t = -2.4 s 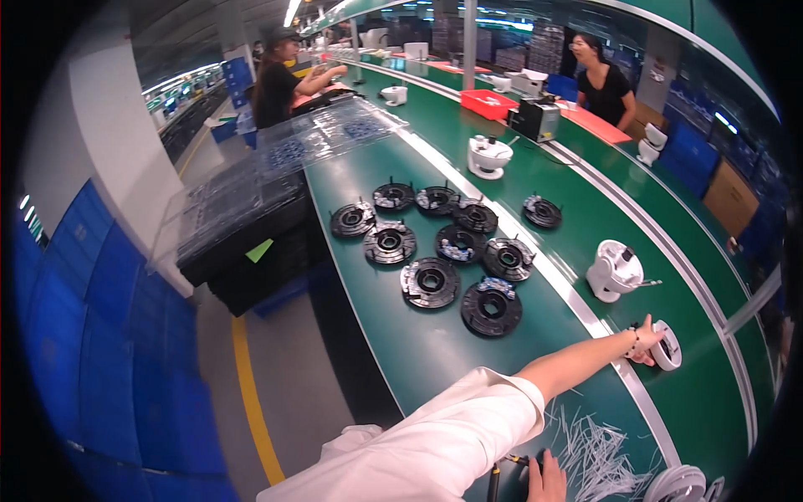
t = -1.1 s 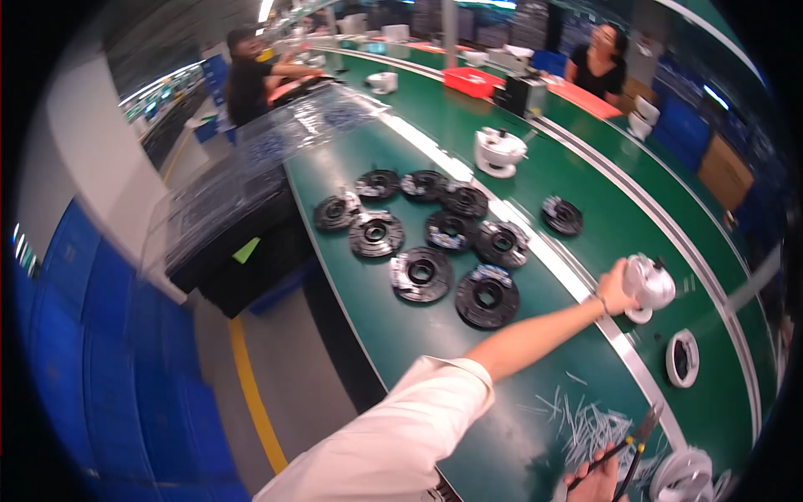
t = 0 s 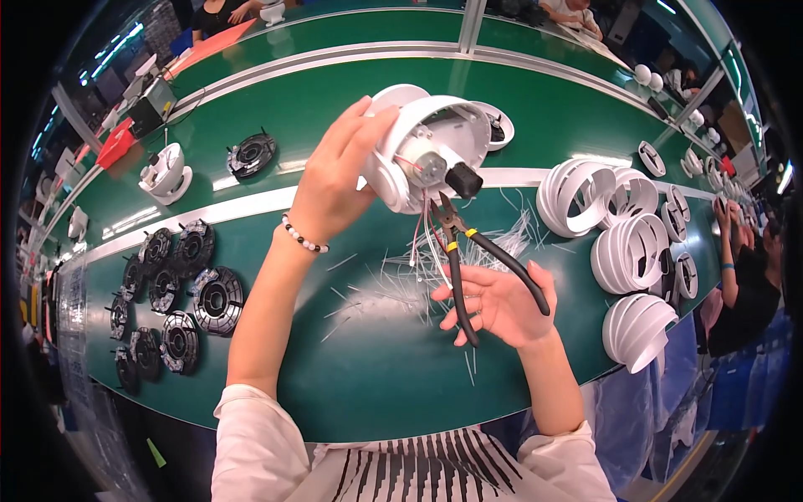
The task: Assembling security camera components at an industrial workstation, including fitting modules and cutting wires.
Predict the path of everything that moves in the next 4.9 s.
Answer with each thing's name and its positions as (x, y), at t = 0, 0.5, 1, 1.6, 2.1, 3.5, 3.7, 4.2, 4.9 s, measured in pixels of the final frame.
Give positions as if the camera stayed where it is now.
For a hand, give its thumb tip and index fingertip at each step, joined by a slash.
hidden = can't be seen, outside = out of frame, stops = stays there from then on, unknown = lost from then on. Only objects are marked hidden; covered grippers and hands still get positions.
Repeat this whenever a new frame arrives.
white camera body with wires: (424, 148) (432, 134) (408, 175) (384, 85) (590, 115) stops
black and yellow cutting pliers: (467, 248) (461, 251) (462, 274) (471, 273) (464, 274) (445, 282) (468, 276) (441, 268) (450, 271)
black disc with circuit board: (252, 156) (252, 156) (252, 156) (252, 156) (330, 144) (257, 240) stops
white camera body with wires: (164, 173) (164, 173) (164, 173) (164, 173) (164, 173) (293, 124) (359, 143) (439, 176) (492, 195)
left hand: (377, 173)/(396, 113) (384, 170)/(412, 122) (415, 185)/(441, 154) (406, 114)/(376, 101) (359, 143)/(341, 118) (264, 151)/(256, 124) (307, 158)/(324, 118) (367, 174)/(405, 146) (399, 174)/(434, 147)
right hand: (538, 258)/(443, 272) (482, 288)/(440, 270) (470, 300)/(448, 288) (493, 304)/(445, 289) (487, 306)/(440, 291) (470, 313)/(416, 302) (451, 313)/(451, 267) (445, 305)/(435, 281) (453, 300)/(436, 290)

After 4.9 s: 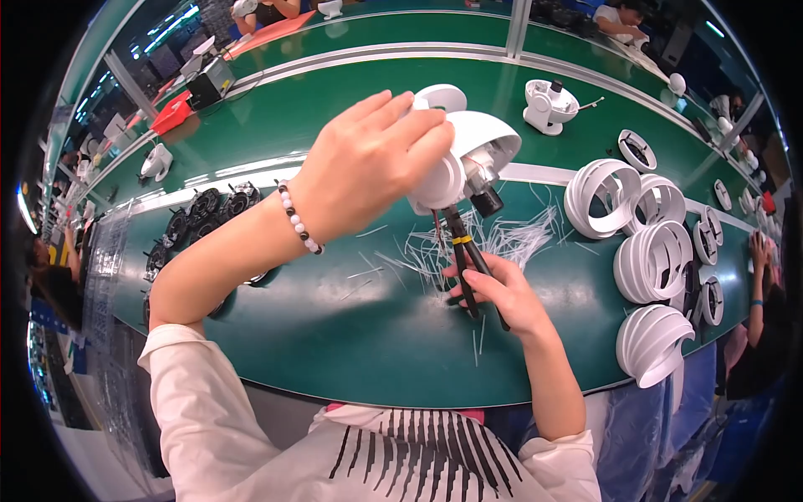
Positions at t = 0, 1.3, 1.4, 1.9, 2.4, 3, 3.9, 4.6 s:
black and yellow cutting pliers: (464, 248) (495, 232) (496, 229) (458, 250) (423, 326) (365, 358) (383, 328) (383, 328)
white camera body with wires: (462, 151) (486, 106) (477, 103) (443, 89) stops
white plastic ring shell: hidden hidden hidden hidden hidden hidden (264, 214) (601, 195)
left hand: (413, 147)/(442, 125) (468, 130)/(451, 110) (463, 127)/(443, 112) (446, 93)/(416, 71) unknown
right hand: (462, 275)/(450, 267) (520, 261)/(468, 237) (520, 259)/(463, 236) (482, 289)/(432, 266) (484, 371)/(421, 319) (400, 388)/(399, 343) (429, 361)/(449, 322) (597, 176)/(610, 191)

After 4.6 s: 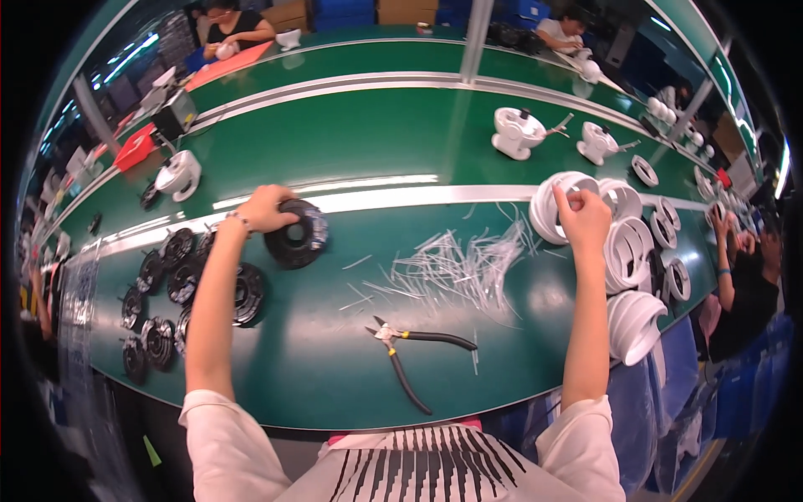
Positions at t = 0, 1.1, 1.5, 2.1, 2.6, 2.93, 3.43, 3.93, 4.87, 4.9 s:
black disc with circuit board: (296, 233) (332, 247) (337, 248) (385, 265) (405, 272) (404, 266) (397, 276) (379, 248) (424, 258) (426, 258)
white plastic ring shell: (573, 205) (350, 353) (382, 323) (359, 253) (394, 242) (376, 254) (370, 272) (352, 251) (411, 270) (414, 270)
left hand: (297, 219)/(298, 201) (360, 209)/(371, 209) (359, 203)/(381, 210) (386, 219)/(428, 233) (388, 232)/(428, 239) (390, 221)/(432, 229) (372, 228)/(428, 238) (390, 205)/(425, 206) (424, 213)/(434, 225) (421, 211)/(432, 222)
right hand: (562, 190)/(574, 202) (426, 389)/(439, 299) (453, 366)/(482, 261) (408, 308)/(455, 216) (395, 328)/(440, 228) (404, 328)/(444, 215) (404, 335)/(430, 224) (408, 297)/(447, 226) (474, 275)/(476, 254) (473, 271)/(477, 247)

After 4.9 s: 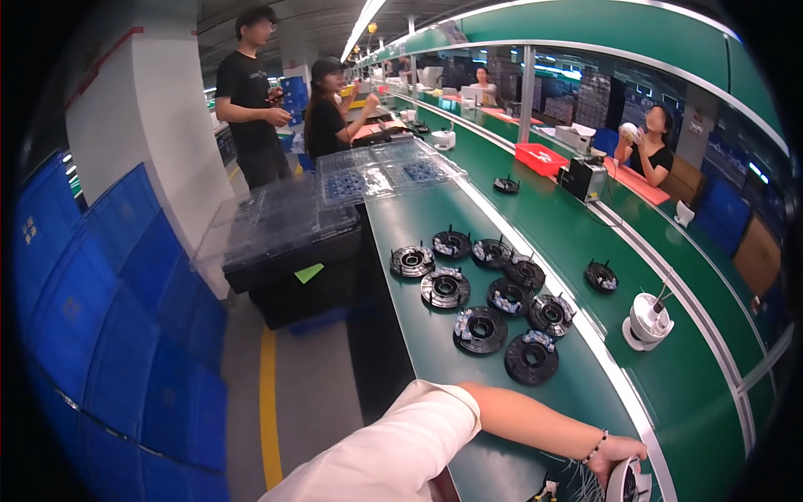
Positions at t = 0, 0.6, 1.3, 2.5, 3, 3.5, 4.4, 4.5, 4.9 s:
black and yellow cutting pliers: (546, 492) (546, 492) outside outside outside outside outside stops
black disc with circuit board: (634, 484) (659, 385) hidden hidden hidden hidden hidden hidden hidden
white plastic ring shell: (629, 483) (660, 384) hidden hidden hidden hidden hidden hidden hidden
white camera body with wires: (647, 321) (647, 321) (683, 357) (663, 462) (675, 420) (694, 424) (713, 460) stops
black disc with circuit board: (601, 276) (601, 276) (601, 276) (601, 276) (601, 276) (601, 276) (601, 276) (601, 276) (677, 395)
left hand: (643, 454)/(637, 466) (660, 364)/(653, 372) (656, 366)/(662, 345) (623, 449)/(663, 433) (631, 422)/(668, 382) (666, 414)/(694, 385) (666, 341)/(674, 323) (653, 347)/(661, 322) (661, 371)/(658, 365)
right hand: outside outside outside outside/(631, 501) outside outside outside outside unknown

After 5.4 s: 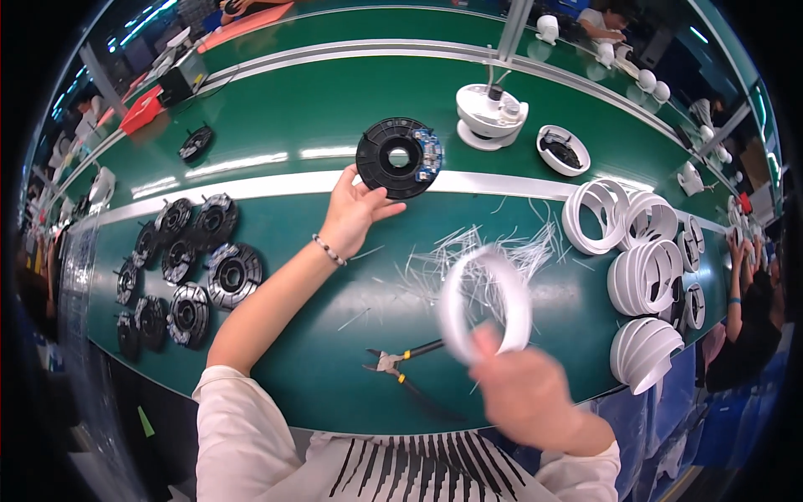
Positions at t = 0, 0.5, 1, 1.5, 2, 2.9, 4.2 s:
black disc with circuit board: (399, 158) (320, 239) (443, 281) (408, 295) (362, 300) (379, 300) (438, 143)
white plastic ring shell: (486, 307) (416, 362) (455, 264) (412, 289) (418, 279) (398, 294) (433, 144)
left hand: (384, 187)/(378, 164) (389, 229)/(376, 190) (415, 276)/(406, 224) (384, 216)/(425, 235) (375, 230)/(420, 230) (358, 221)/(437, 242) (403, 119)/(423, 126)
right hand: (486, 367)/(473, 334) (426, 408)/(432, 307) (425, 302)/(503, 225) (394, 340)/(468, 231) (401, 318)/(482, 235) (386, 337)/(458, 238) (576, 233)/(594, 223)

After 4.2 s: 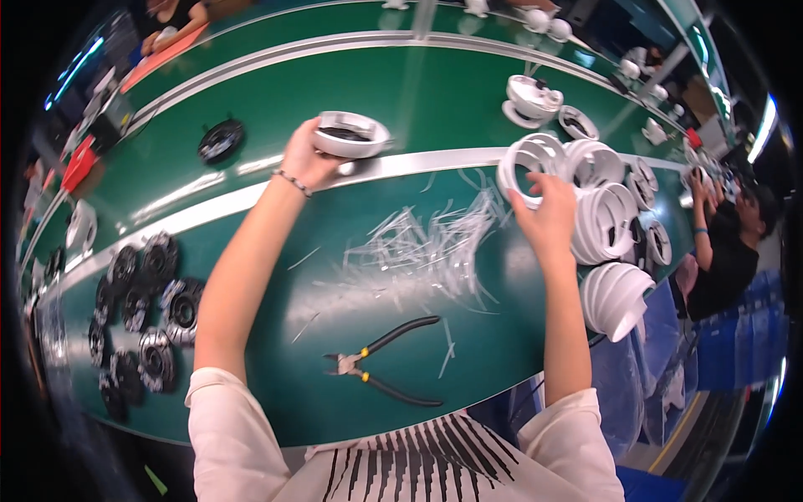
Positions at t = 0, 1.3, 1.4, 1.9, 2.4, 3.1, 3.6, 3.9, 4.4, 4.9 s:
black disc with circuit board: (348, 133) (458, 103) stops
white plastic ring shell: (349, 136) (458, 104) stops
black disc with circuit board: (221, 142) (279, 108) (288, 145) (224, 283) (282, 321) (266, 351) (291, 335) (307, 212) (317, 125) (290, 137)
white plastic ring shell: (533, 171) (395, 346) (394, 346) (373, 350) (294, 314) (276, 345) (290, 336) (308, 211) (319, 126) (291, 139)
white plastic ring shell: hidden (526, 179) (526, 179) (526, 179) (526, 179) (526, 179) (526, 179) (526, 179) (534, 181) (376, 302)
left hand: (320, 117)/(342, 120) (281, 115)/(268, 105) (296, 157)/(280, 137) (261, 290)/(234, 265) (286, 369)/(304, 290) (226, 300)/(298, 279) (229, 298)/(270, 263) (263, 180)/(297, 174) (294, 110)/(299, 119) (191, 317)/(200, 276)
right hand: (514, 195)/(531, 182) (433, 378)/(405, 296) (408, 380)/(394, 282) (409, 392)/(371, 302) (325, 370)/(329, 241) (312, 387)/(291, 270) (274, 357)/(304, 252) (370, 258)/(418, 178) (515, 169)/(523, 174) (429, 347)/(422, 336)

